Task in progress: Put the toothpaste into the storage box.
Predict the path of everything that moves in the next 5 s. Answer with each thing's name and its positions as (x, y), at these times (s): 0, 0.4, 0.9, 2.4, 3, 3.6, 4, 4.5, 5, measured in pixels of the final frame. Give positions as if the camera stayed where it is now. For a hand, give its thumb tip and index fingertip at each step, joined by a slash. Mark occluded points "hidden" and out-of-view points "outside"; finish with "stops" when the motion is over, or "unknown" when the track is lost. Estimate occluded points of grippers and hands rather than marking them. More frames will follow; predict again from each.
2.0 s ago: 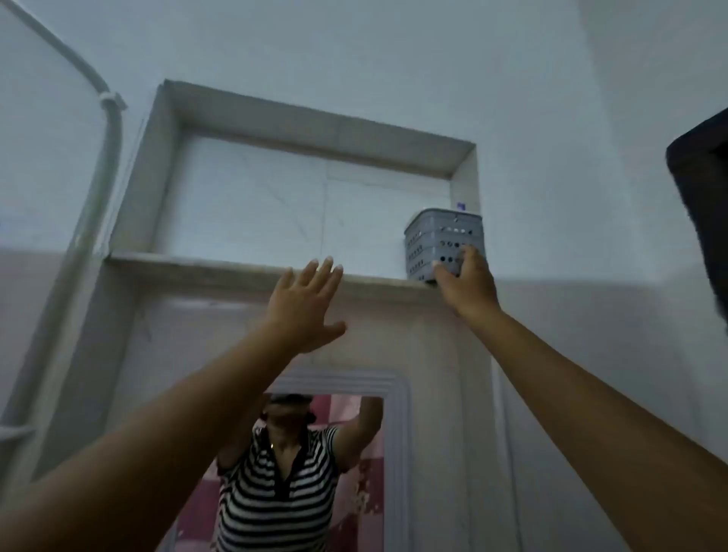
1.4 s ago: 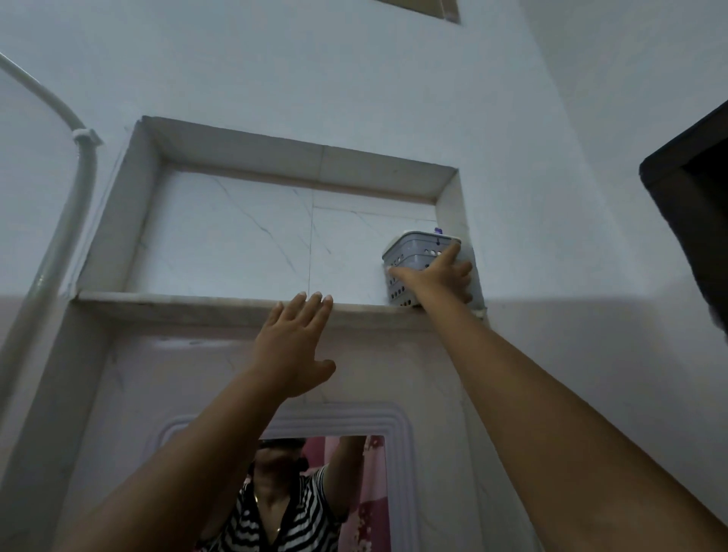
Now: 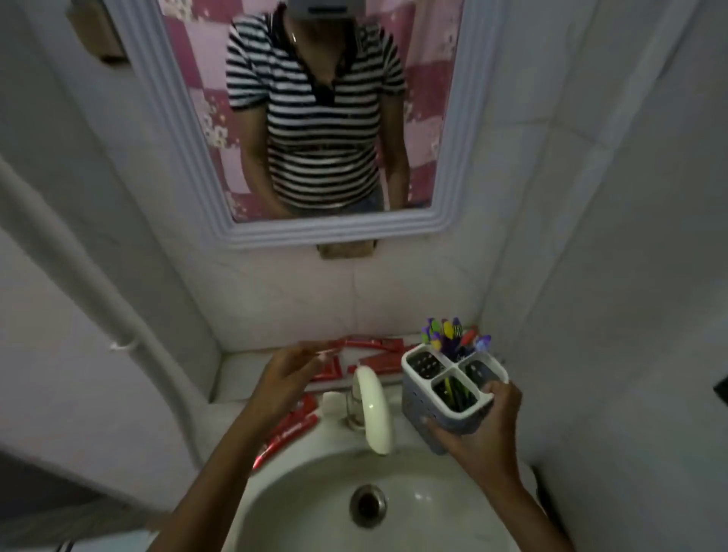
gray perforated storage box: (450, 395) (439, 405) (436, 407) (431, 405) (432, 412) (434, 405) (433, 404) (434, 403) (438, 412)
short red toothpaste tube: (326, 370) (326, 370) (332, 331) (420, 392) stops
large red toothpaste tube: (381, 363) (381, 363) (381, 363) (398, 302) (474, 371) (468, 379) stops
slim red toothpaste tube: (373, 344) (373, 344) (373, 344) (373, 344) (373, 344) (391, 343) (390, 344) (432, 305) (471, 386)
left hand: (324, 359)/(333, 348) (309, 404)/(310, 385) (339, 337)/(339, 332) (389, 329)/(382, 316) (461, 391)/(472, 354) (389, 341)/(393, 331) (383, 349)/(389, 340) (427, 301)/(426, 294) (461, 380)/(461, 359)
right hand: (427, 421)/(474, 384) (408, 441)/(463, 385) (406, 441)/(464, 388) (407, 435)/(472, 388) stops

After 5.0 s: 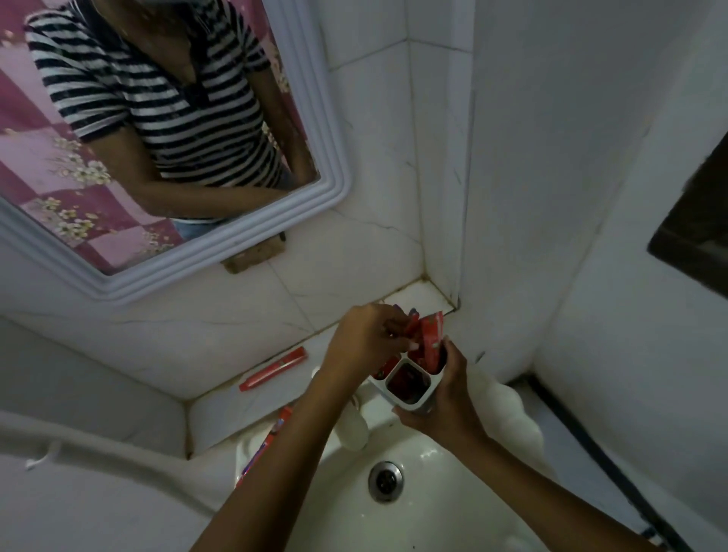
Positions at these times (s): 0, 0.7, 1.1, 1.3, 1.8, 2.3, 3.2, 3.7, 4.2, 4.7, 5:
gray perforated storage box: (408, 378) (405, 375) (407, 375) (408, 376) (407, 373) (407, 372) (407, 371) (406, 373) (411, 374) (381, 213) hidden
slim red toothpaste tube: (431, 340) (431, 365) (431, 365) (431, 365) (431, 365) (431, 365) (431, 365) (431, 365) (431, 365) hidden hidden
slim red toothpaste tube: (273, 369) (283, 358) (333, 321) (366, 353) (375, 358) (375, 358) hidden hidden hidden hidden hidden
red and blue toothpaste tube: (265, 445) (265, 445) (265, 445) (265, 445) (276, 426) (297, 323) (374, 356) (374, 356) hidden hidden hidden
red toothpaste tube with white lettering: (272, 463) (272, 463) (272, 463) (272, 463) (272, 463) (272, 463) (276, 461) (311, 336) (382, 361) hidden hidden
left hand: (415, 342)/(411, 320) (280, 369)/(277, 365) (340, 332)/(336, 316) (365, 352)/(360, 329) (283, 426)/(272, 427) (302, 320)/(293, 308) (292, 450)/(277, 448) (322, 340)/(313, 324) (397, 349)/(390, 325) (303, 188)/(301, 145) unknown
right hand: (389, 410)/(431, 333) (393, 416)/(441, 338) (391, 415)/(441, 337) (393, 415)/(440, 337) (396, 417)/(438, 338) (396, 417)/(439, 337) (394, 418)/(440, 338) (393, 416)/(438, 337) (395, 408)/(442, 330) (350, 244)/(441, 116) unknown

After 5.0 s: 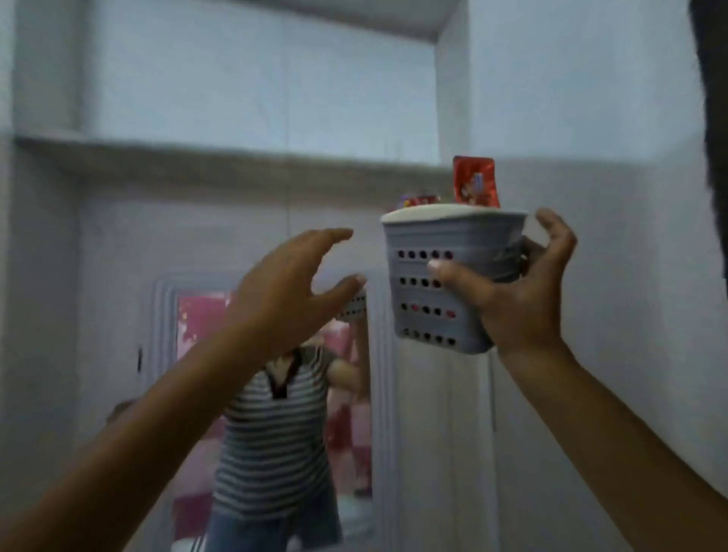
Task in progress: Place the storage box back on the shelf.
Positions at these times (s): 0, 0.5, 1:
gray perforated storage box: (452, 277) (428, 93) (421, 123)
left hand: (365, 277)/(354, 230) (327, 205)/(313, 139) (323, 208)/(313, 145)
right hand: (439, 271)/(528, 214) (397, 69)/(477, 32) (387, 111)/(458, 79)

